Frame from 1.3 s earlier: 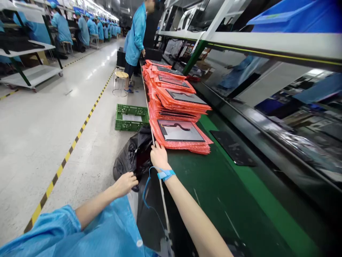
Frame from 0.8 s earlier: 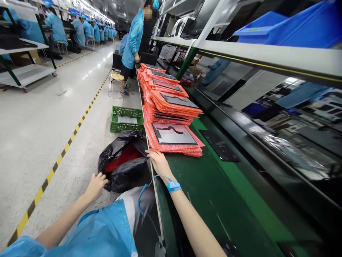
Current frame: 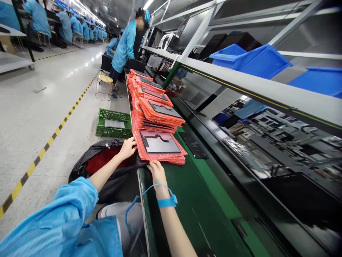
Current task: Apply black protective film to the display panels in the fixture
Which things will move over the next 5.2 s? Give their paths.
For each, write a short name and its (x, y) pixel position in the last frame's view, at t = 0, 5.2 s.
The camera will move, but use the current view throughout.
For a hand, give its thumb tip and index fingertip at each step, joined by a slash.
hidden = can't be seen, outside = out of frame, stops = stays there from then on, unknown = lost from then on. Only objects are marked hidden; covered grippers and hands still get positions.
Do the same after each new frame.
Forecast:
left hand: (139, 147)/(138, 143) (288, 240)/(247, 205)

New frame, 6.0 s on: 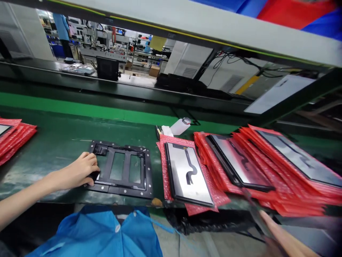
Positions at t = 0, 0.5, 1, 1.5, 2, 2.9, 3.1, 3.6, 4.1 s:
thin black rectangular frame: (120, 169) (101, 161) hidden hidden hidden hidden hidden hidden hidden
display panel with black front and silver back: (166, 176) (144, 171) (122, 166) (122, 165) (123, 165) (122, 168) (123, 168) (118, 169) (117, 166)
left hand: (95, 181)/(98, 174) (94, 183)/(98, 169) (94, 170)/(97, 153) (94, 169)/(97, 153) (94, 169)/(97, 152) (91, 172)/(98, 153) (91, 173)/(98, 153) (101, 160)/(100, 144) (100, 158)/(101, 141)

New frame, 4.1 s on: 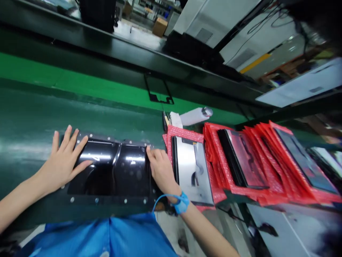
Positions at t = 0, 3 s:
display panel with black front and silver back: (112, 169) outside
thin black rectangular frame: (159, 89) (128, 77)
left hand: (89, 162)/(88, 138) (136, 91)/(131, 85)
right hand: (153, 161)/(144, 148) (187, 204)/(205, 189)

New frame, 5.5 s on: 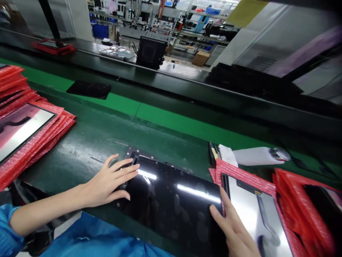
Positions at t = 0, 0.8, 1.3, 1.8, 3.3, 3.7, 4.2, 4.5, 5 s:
display panel with black front and silver back: (174, 203) (165, 196) (163, 197) (164, 196) (147, 193) (143, 193) (140, 184) (139, 187) (146, 184)
left hand: (129, 194)/(138, 172) (127, 185)/(134, 164) (127, 182)/(134, 165) (125, 175)/(134, 164) (135, 177)/(141, 153) (136, 176)/(141, 153) (117, 189)/(130, 167) (120, 188)/(131, 166) (124, 189)/(128, 165)

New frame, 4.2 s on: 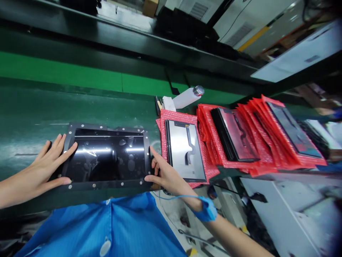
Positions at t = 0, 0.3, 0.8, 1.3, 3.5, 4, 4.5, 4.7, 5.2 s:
display panel with black front and silver back: (107, 156) (107, 159) (114, 153) (120, 153) (13, 62) stops
thin black rectangular frame: (177, 81) (177, 81) (177, 81) (177, 81) (137, 114) (109, 158) (82, 158) hidden hidden
display panel with black front and silver back: (185, 150) (185, 150) (185, 150) (185, 150) hidden hidden (151, 161) (122, 163) (117, 159)
left hand: (69, 173)/(76, 147) (73, 171)/(78, 146) (77, 170)/(72, 145) (66, 166)/(71, 146) (92, 107)/(105, 106) (75, 142)/(100, 155) (50, 139)/(64, 132) (68, 162)/(74, 142) (72, 162)/(75, 139)
right hand: (147, 176)/(151, 145) (144, 175)/(151, 142) (135, 144)/(133, 131) (119, 133)/(110, 127) unknown

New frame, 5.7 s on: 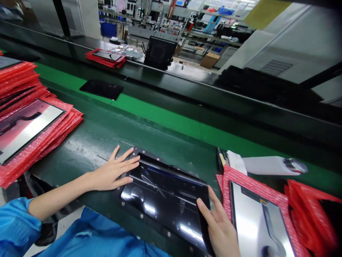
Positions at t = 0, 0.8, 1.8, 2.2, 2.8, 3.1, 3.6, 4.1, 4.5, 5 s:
display panel with black front and silver back: (167, 200) (170, 200) (159, 191) (158, 188) (158, 189) (156, 189) (157, 189) (158, 191) (161, 195) (160, 191)
left hand: (130, 177)/(142, 162) (129, 186)/(142, 169) (140, 170)/(148, 151) (141, 173)/(148, 151) (137, 174)/(143, 156) (122, 186)/(135, 166) (127, 192)/(138, 167) (133, 187)/(140, 165) (133, 182)/(144, 164) (134, 175)/(141, 157)
right hand: (198, 193)/(209, 185) (196, 197)/(213, 189) (198, 184)/(202, 178) (200, 186)/(205, 178) (201, 197)/(208, 188) (192, 244)/(206, 201) (193, 234)/(211, 206) (204, 202)/(196, 181) (201, 206)/(197, 182) (201, 187)/(205, 182)

